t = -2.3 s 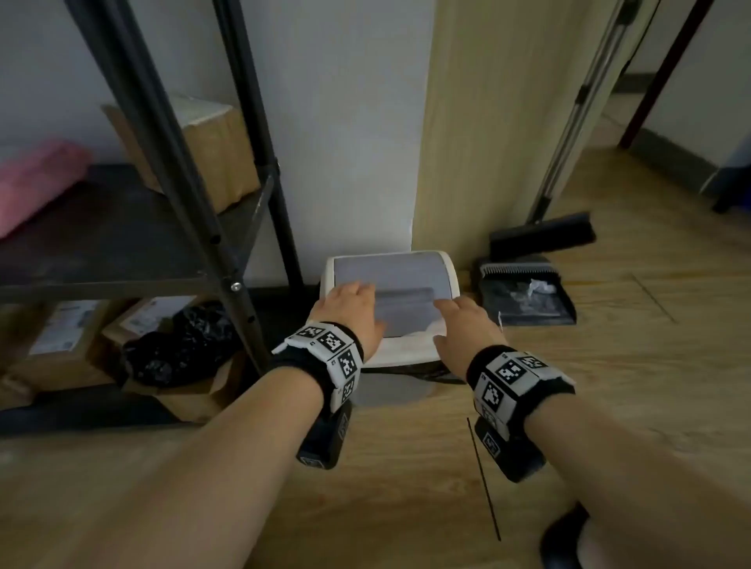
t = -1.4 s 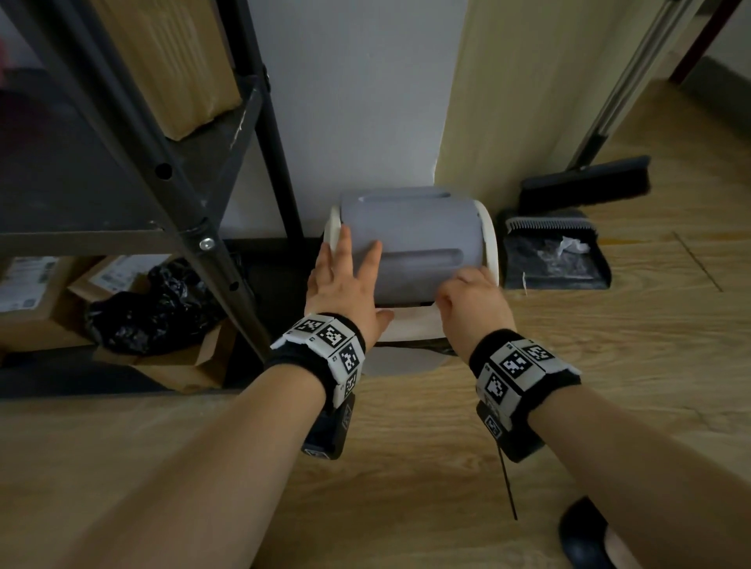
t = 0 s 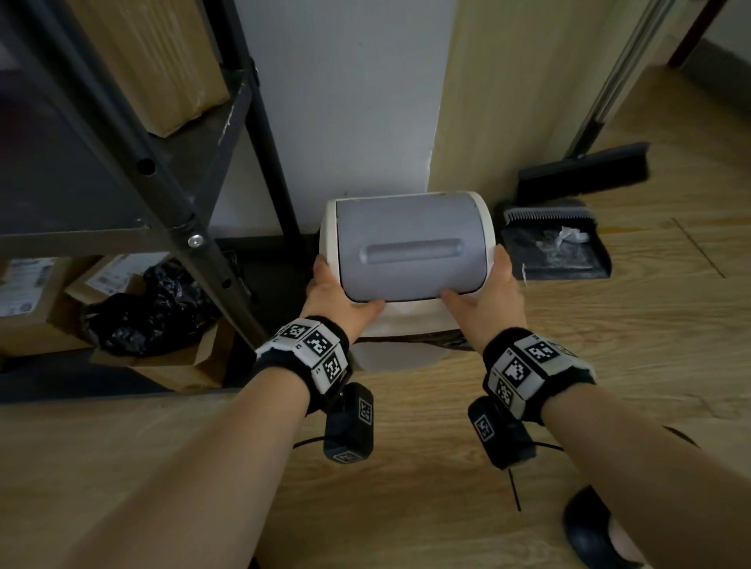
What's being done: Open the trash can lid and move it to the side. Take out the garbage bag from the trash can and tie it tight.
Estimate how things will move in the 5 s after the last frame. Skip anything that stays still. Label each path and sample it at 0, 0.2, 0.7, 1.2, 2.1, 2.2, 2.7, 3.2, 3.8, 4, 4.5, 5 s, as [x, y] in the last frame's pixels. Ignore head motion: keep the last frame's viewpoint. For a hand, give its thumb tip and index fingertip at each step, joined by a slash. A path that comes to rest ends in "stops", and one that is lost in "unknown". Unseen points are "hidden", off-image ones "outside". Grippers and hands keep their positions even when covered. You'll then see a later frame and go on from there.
gray and white swing lid: [407, 258] [410, 260] [417, 267] [431, 244] [685, 304] [670, 320] [582, 385] [553, 398] [563, 423] stops
gray plastic trash can: [405, 351] [405, 351] [405, 351] [405, 351] [405, 351] [405, 351] [405, 351] [405, 351] [405, 351] [405, 351] [409, 312] [405, 329]
filled black garbage bag: [422, 340] [422, 340] [422, 340] [422, 340] [422, 340] [422, 340] [422, 340] [422, 340] [422, 340] [422, 340] [409, 282] [404, 302]
left hand: [386, 299]/[330, 253] [383, 305]/[331, 254] [383, 307]/[340, 261] [390, 287]/[345, 232] [628, 362]/[576, 297] [629, 384]/[574, 316] [550, 442]/[511, 385] [529, 452]/[497, 416] [512, 412]/[490, 378] [486, 384]/[466, 351] [351, 312]/[320, 307] [331, 349]/[313, 343]
right hand: [439, 291]/[485, 249] [452, 294]/[496, 248] [453, 304]/[491, 271] [473, 285]/[512, 250] outside [746, 332]/outside [636, 395]/[649, 407] [599, 435]/[610, 430] [596, 409]/[623, 379] [558, 379]/[585, 349] [474, 307]/[486, 316] [485, 344]/[496, 333]

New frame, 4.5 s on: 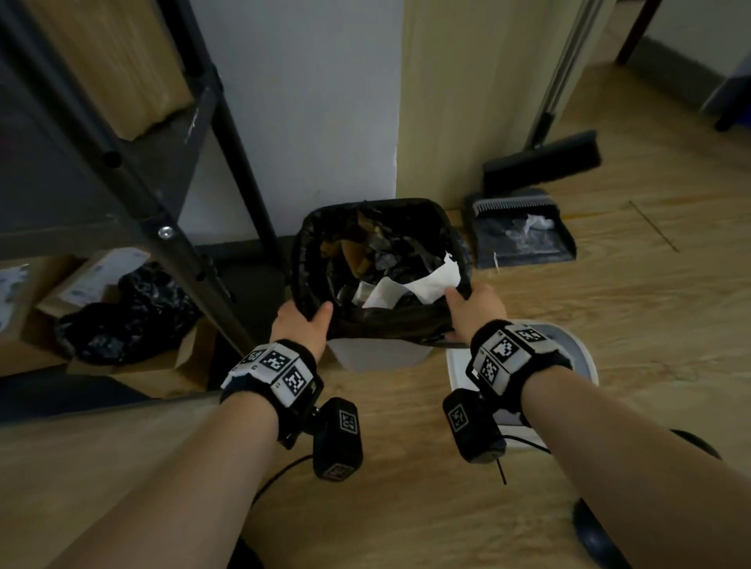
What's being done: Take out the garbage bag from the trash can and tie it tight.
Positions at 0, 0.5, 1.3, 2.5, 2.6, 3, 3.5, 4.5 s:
gray plastic trash can: [381, 296] [379, 312] [391, 378] [382, 453] stops
filled black garbage bag: [381, 270] [379, 290] [392, 342] [399, 341] [398, 342] [398, 345] [380, 352] [373, 344]
left hand: [327, 302]/[298, 301] [311, 340]/[294, 337] [290, 374]/[300, 394] [301, 344]/[313, 334] [297, 323]/[308, 305] [321, 312]/[319, 291] [361, 348]/[380, 331] [305, 251]/[307, 243]
right hand: [445, 289]/[457, 298] [457, 323]/[468, 313] [488, 361]/[483, 380] [479, 321]/[479, 318] [474, 308]/[470, 309] [456, 275]/[446, 273] [366, 311]/[372, 348] [376, 302]/[372, 311]

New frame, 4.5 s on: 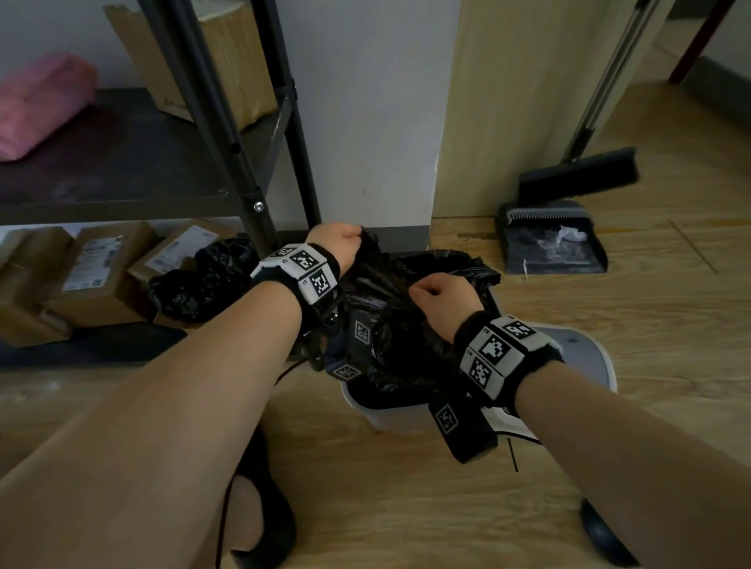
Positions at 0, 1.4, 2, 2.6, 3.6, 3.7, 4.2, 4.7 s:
filled black garbage bag: [405, 323] [424, 317] [414, 342] [396, 338] [384, 341] [381, 342] [386, 350] [409, 344]
left hand: [356, 235]/[356, 230] [353, 203]/[354, 215] [338, 297]/[317, 279] [375, 266]/[339, 255] [340, 320]/[371, 313] [335, 315]/[363, 309] [362, 296]/[365, 305] [434, 300]/[417, 257]
right hand: [412, 283]/[407, 291] [485, 219]/[476, 234] [475, 253]/[471, 266] [411, 330]/[420, 265] [374, 287]/[409, 223] [375, 281]/[394, 243] [363, 325]/[380, 299] [419, 271]/[430, 229]

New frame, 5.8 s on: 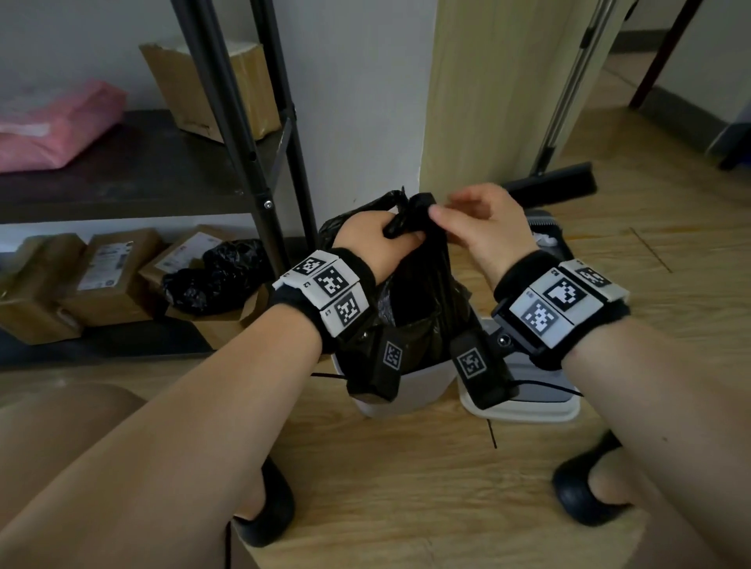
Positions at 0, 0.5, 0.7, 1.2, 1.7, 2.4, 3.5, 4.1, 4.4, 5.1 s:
filled black garbage bag: [413, 299] [410, 313] [411, 311] [415, 317] [408, 313] [414, 319] [408, 317] [399, 319] stops
left hand: [423, 227]/[413, 247] [406, 184]/[409, 196] [429, 193]/[420, 203] [442, 200]/[449, 212] [433, 194]/[439, 201] [434, 293]/[423, 262] [390, 241]/[394, 242] [314, 281]/[315, 304] [301, 296]/[299, 324] [333, 309]/[318, 274]
right hand: [428, 214]/[439, 195] [449, 226]/[437, 240] [449, 194]/[434, 207] [426, 245]/[424, 232] [410, 227]/[407, 230] [419, 237]/[408, 240] [419, 249]/[436, 248] [477, 290]/[481, 294] [490, 308]/[490, 317] [444, 306]/[463, 289]

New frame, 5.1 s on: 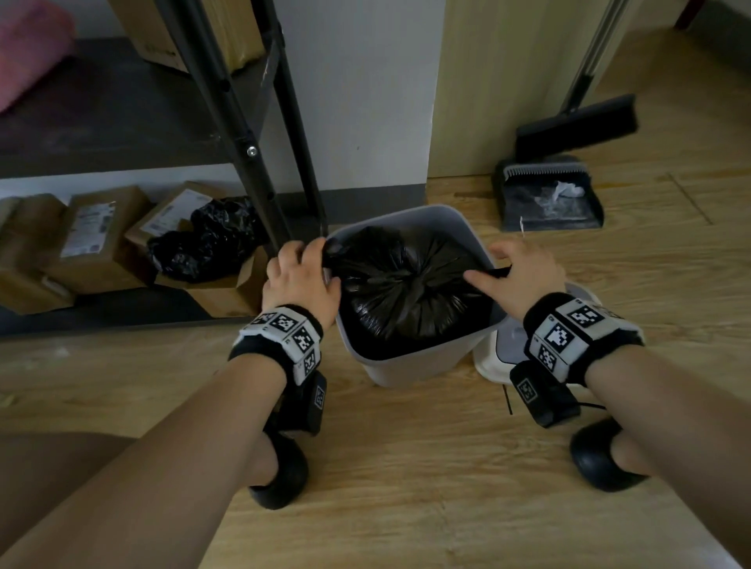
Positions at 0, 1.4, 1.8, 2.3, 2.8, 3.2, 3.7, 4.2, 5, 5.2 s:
filled black garbage bag: [407, 290] [410, 290] [407, 289] [404, 289] [413, 288] [420, 277] [488, 198] [657, 130] [575, 184] [575, 185]
left hand: [336, 276]/[318, 236] [362, 268]/[360, 284] [363, 260]/[365, 277] [358, 267]/[355, 290] [371, 240]/[378, 246] [387, 169]/[396, 180] outside outside [581, 127]/[585, 132] [589, 136]/[591, 142]
right hand: [464, 271]/[484, 250] [476, 275]/[487, 286] [443, 306]/[456, 286] [445, 284]/[450, 294] [450, 252]/[443, 265] [464, 194]/[456, 208] [590, 6]/[590, 15] outside [625, 129]/[608, 136] [629, 131]/[615, 138]

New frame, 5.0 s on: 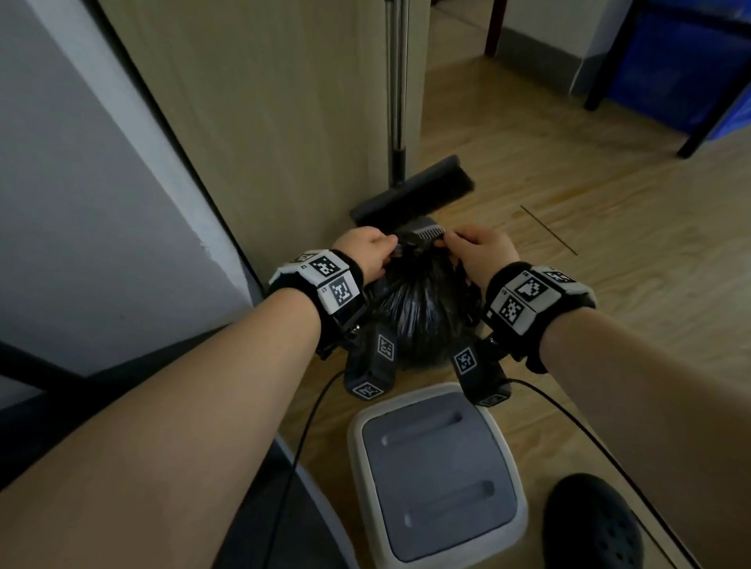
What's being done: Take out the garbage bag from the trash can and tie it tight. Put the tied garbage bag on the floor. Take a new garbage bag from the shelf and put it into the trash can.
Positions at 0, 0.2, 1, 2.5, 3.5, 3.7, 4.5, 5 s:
filled black garbage bag: [417, 303] [420, 298] [431, 263] [429, 251] stops
left hand: [396, 238]/[399, 252] [413, 242]/[413, 254] [430, 256]/[423, 242] [406, 263]/[391, 219] outside outside outside outside
right hand: [447, 232]/[433, 239] [455, 226]/[445, 231] [429, 275]/[447, 231] [424, 284]/[468, 224] outside/[177, 563] outside outside outside

